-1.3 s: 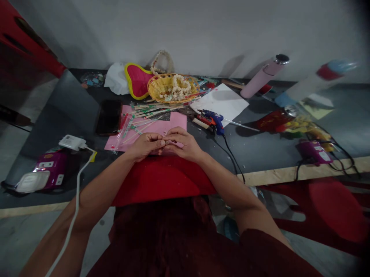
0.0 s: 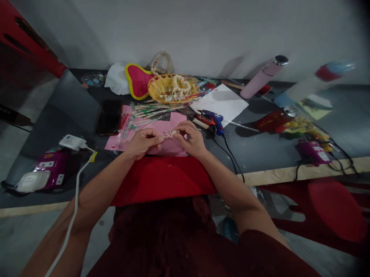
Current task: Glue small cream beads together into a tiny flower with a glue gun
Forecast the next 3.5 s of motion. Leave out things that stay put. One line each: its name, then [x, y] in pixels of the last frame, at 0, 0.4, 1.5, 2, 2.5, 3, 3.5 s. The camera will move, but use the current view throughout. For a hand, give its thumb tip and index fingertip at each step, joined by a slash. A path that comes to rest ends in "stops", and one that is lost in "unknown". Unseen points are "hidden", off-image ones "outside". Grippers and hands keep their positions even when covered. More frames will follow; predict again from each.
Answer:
right hand: [175, 136]/[173, 131] [174, 136]/[171, 133] [167, 147]/[166, 138] [168, 143]/[164, 138] [168, 145]/[165, 138] [167, 146]/[164, 136] [168, 144]/[164, 140]

